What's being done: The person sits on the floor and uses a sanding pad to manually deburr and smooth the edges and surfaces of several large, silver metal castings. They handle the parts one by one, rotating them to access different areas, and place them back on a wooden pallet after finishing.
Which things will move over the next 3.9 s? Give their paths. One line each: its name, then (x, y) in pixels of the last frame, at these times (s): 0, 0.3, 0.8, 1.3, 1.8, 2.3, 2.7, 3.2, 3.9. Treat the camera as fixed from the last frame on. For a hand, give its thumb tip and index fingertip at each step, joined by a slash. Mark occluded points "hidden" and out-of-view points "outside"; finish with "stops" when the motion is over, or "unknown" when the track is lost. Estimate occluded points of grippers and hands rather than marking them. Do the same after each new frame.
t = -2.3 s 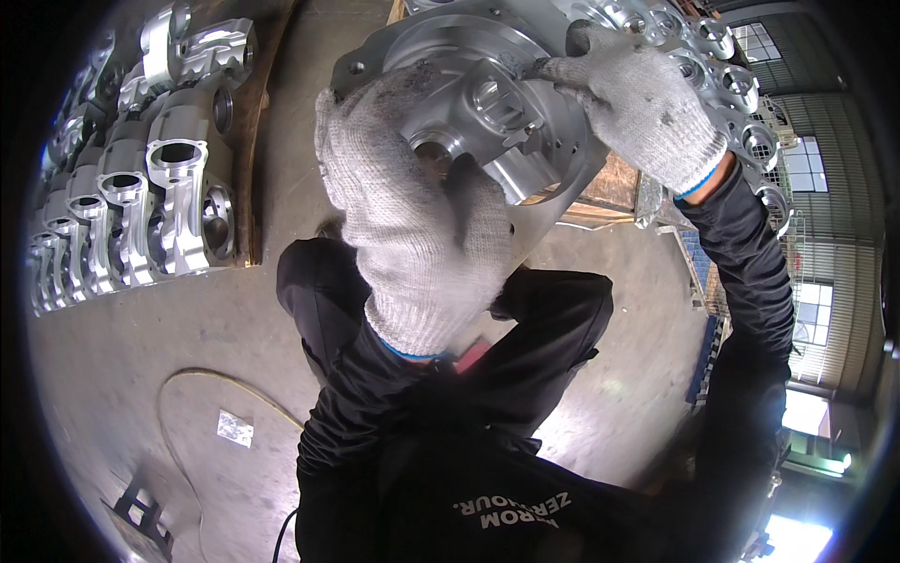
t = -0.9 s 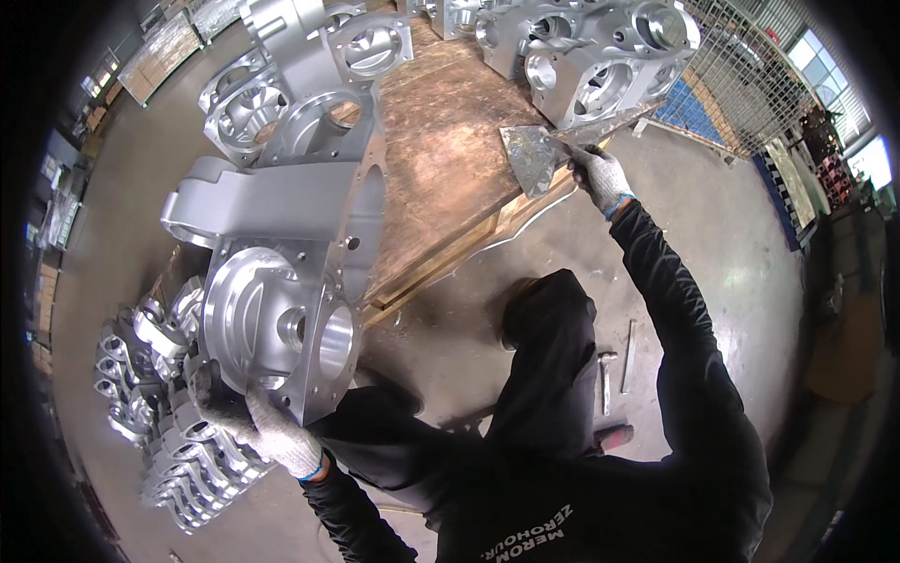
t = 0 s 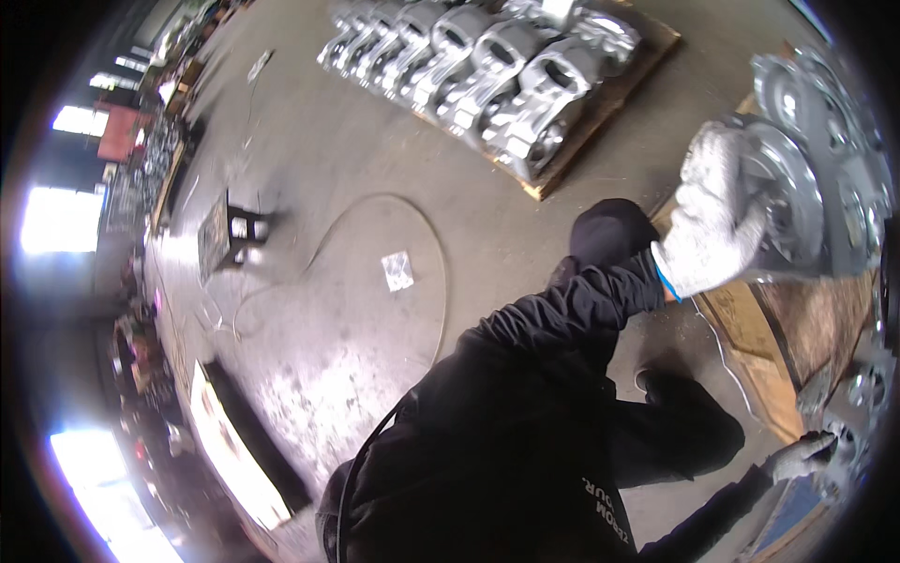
large silver metal casting: (816, 190) (788, 200) stops
shiny silvery sanding sheet: (398, 272) (398, 272) (398, 272) (398, 246) (523, 173) (688, 294) (720, 350) (714, 351) (715, 316)
left hand: (737, 209)/(733, 143) (472, 190)/(460, 179) (418, 283)/(427, 287) (408, 258)/(409, 264) (482, 209)/(499, 188) (645, 287)/(641, 199) (684, 367)/(703, 333) (681, 346)/(722, 283) (714, 320)/(717, 307)
right hand: (829, 433)/(831, 437) (835, 409)/(840, 413) (836, 402)/(837, 403) (823, 435)/(828, 443) (588, 223)/(601, 181) (704, 318)/(714, 310) (710, 363)/(723, 358) (684, 367)/(720, 340) (706, 333)/(714, 322)

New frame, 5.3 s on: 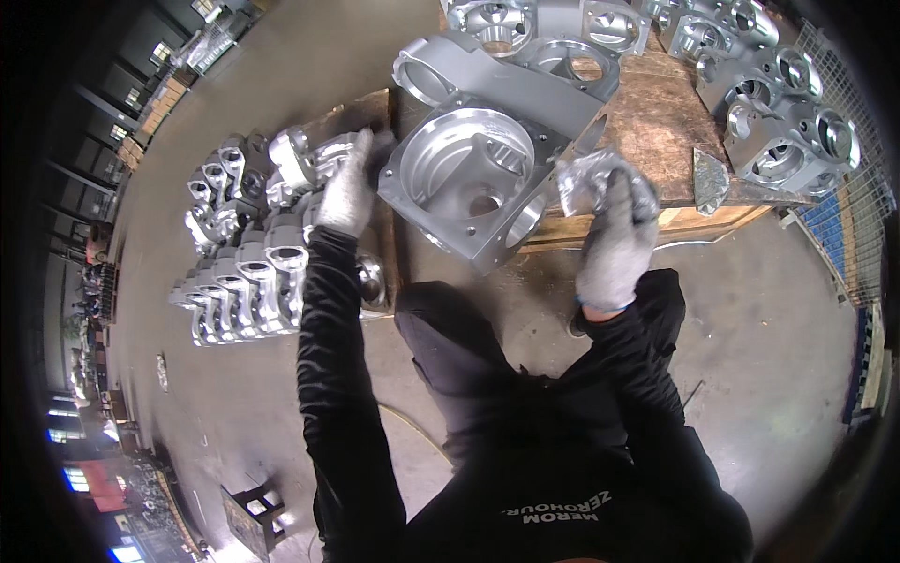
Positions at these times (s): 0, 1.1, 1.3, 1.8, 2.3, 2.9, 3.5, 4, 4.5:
large silver metal casting: (499, 127) (592, 145) (592, 145) (558, 134) (571, 148) (572, 142) (571, 144) (562, 145) (551, 147)
shiny silvery sanding sheet: (598, 180) (728, 229) (743, 240) (664, 198) (633, 183) (645, 189) (649, 174) (631, 162) (598, 168)
left hand: (371, 146)/(384, 136) (545, 260)/(514, 217) (485, 211)/(444, 173) (448, 97)/(447, 111) (440, 123)/(444, 128) (438, 125)/(439, 124) (435, 124)/(431, 124) (421, 128)/(425, 123) (419, 125)/(422, 120)
right hand: (617, 179)/(615, 169) (736, 221)/(744, 217) (734, 225)/(746, 220) (651, 205)/(664, 187) (631, 179)/(644, 176) (647, 186)/(641, 176) (636, 178)/(646, 164) (622, 167)/(630, 162) (597, 178)/(619, 168)

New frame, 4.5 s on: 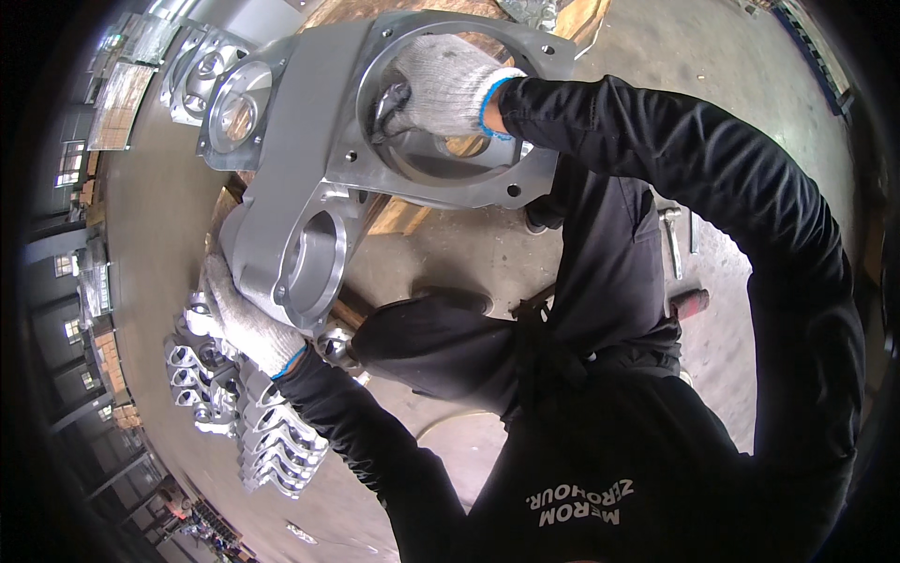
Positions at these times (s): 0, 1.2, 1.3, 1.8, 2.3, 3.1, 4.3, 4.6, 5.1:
large silver metal casting: (326, 138) (327, 132) (324, 136) (327, 130) (334, 130) (334, 130) (330, 131) (334, 127) (339, 125)
shiny silvery sanding sheet: (390, 104) (377, 85) (375, 86) (395, 64) (405, 77) (417, 60) (434, 64) (431, 52) (427, 58)
left hand: (216, 256)/(219, 241) (229, 265)/(220, 253) (232, 268)/(220, 257) (216, 267)/(224, 249) (233, 258)/(217, 242) (233, 261)/(220, 241) (220, 249)/(225, 239) stops
right hand: (397, 115)/(411, 79) (379, 103)/(405, 81) (378, 99)/(399, 80) (387, 73)/(398, 63) (401, 67)/(411, 67) (418, 79)/(413, 62) (433, 73)/(436, 51) (418, 58)/(428, 57) (410, 60)/(440, 57)

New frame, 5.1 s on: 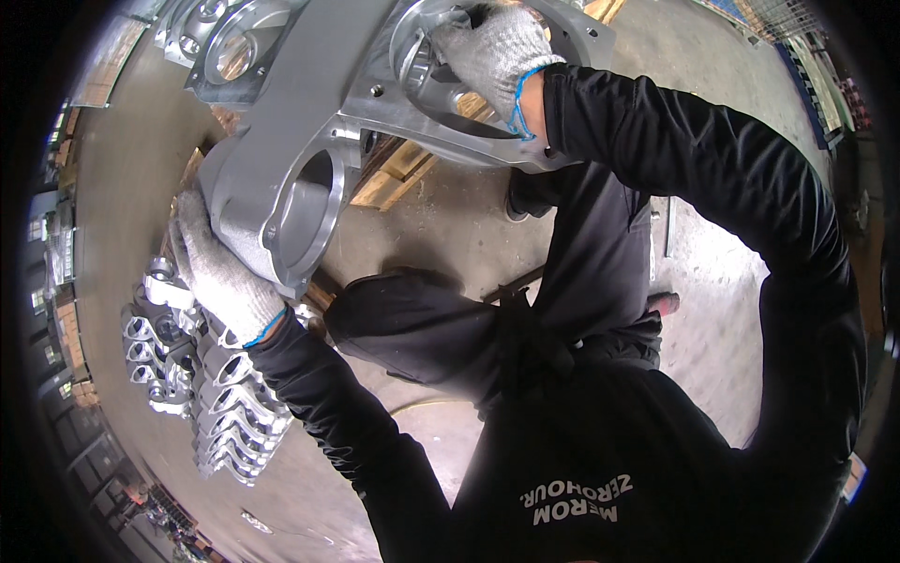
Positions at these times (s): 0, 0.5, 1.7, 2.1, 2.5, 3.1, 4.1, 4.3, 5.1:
large silver metal casting: (345, 77) (345, 75) (330, 88) (325, 87) (320, 92) (329, 91) (317, 93) stops
shiny silvery sanding sheet: (447, 25) (439, 23) (396, 79) (421, 80) (437, 42) (411, 44) (435, 34) (406, 43) (397, 80)
left hand: (188, 206)/(190, 189) (180, 203)/(188, 181) (193, 214)/(184, 198) (180, 216)/(187, 202) (180, 224)/(185, 205) (182, 221)/(188, 201) (182, 225)/(191, 195) (181, 226)/(191, 197) (189, 227)/(192, 199)
right hand: (432, 23)/(458, 28) (427, 21)/(457, 32) (416, 89)/(424, 82) (440, 114)/(439, 92) (430, 39)/(439, 47) (403, 54)/(416, 58) (437, 48)/(446, 55) (409, 49)/(420, 49) (412, 106)/(402, 98)

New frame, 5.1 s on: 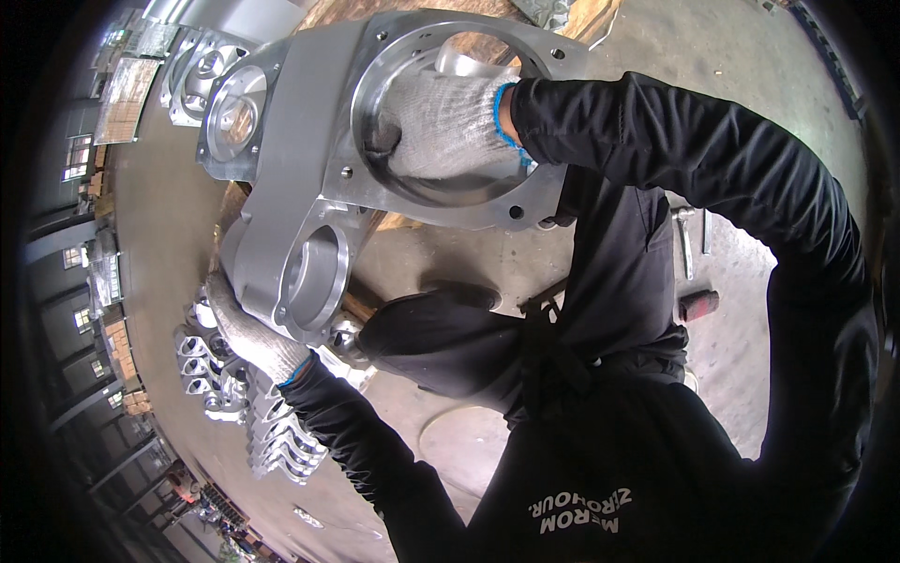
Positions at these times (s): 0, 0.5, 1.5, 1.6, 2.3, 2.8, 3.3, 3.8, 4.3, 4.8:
shiny silvery sanding sheet: (382, 134) (416, 70) (418, 71) (415, 71) (384, 115) (399, 124) (387, 96) (384, 130) (404, 139) (518, 38)
left hand: (226, 278)/(226, 254) (211, 296)/(221, 266) (228, 278)/(226, 256) (227, 282)/(225, 261) (224, 277)/(228, 256) (220, 291)/(225, 266) (219, 287)/(223, 264) unknown
right hand: (398, 161)/(393, 146) (422, 82)/(405, 85) (415, 85)/(428, 96) (408, 83)/(421, 90) (383, 134)/(394, 131) (414, 135)/(423, 121) (390, 110)/(410, 104) (390, 143)/(398, 133) (444, 138)/(433, 116) (534, 62)/(514, 25)

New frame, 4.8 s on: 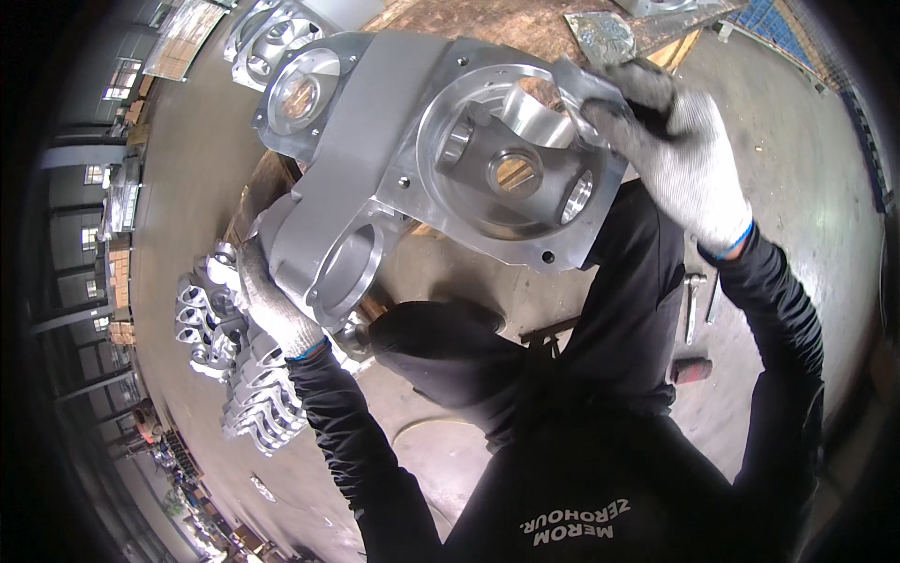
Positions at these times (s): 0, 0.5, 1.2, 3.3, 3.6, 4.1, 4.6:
large silver metal casting: (382, 148) (391, 147) (398, 150) (403, 146) (399, 147) (383, 148) (366, 157)
shiny silvery sanding sheet: (588, 99) (483, 105) (466, 106) (461, 112) (456, 123) (661, 95) (713, 157)
right hand: (597, 125)/(587, 85) (518, 149)/(492, 121) (501, 130)/(469, 110) (488, 141)/(469, 123) (478, 156)/(463, 141) (665, 119)/(649, 82) (712, 173)/(707, 152)

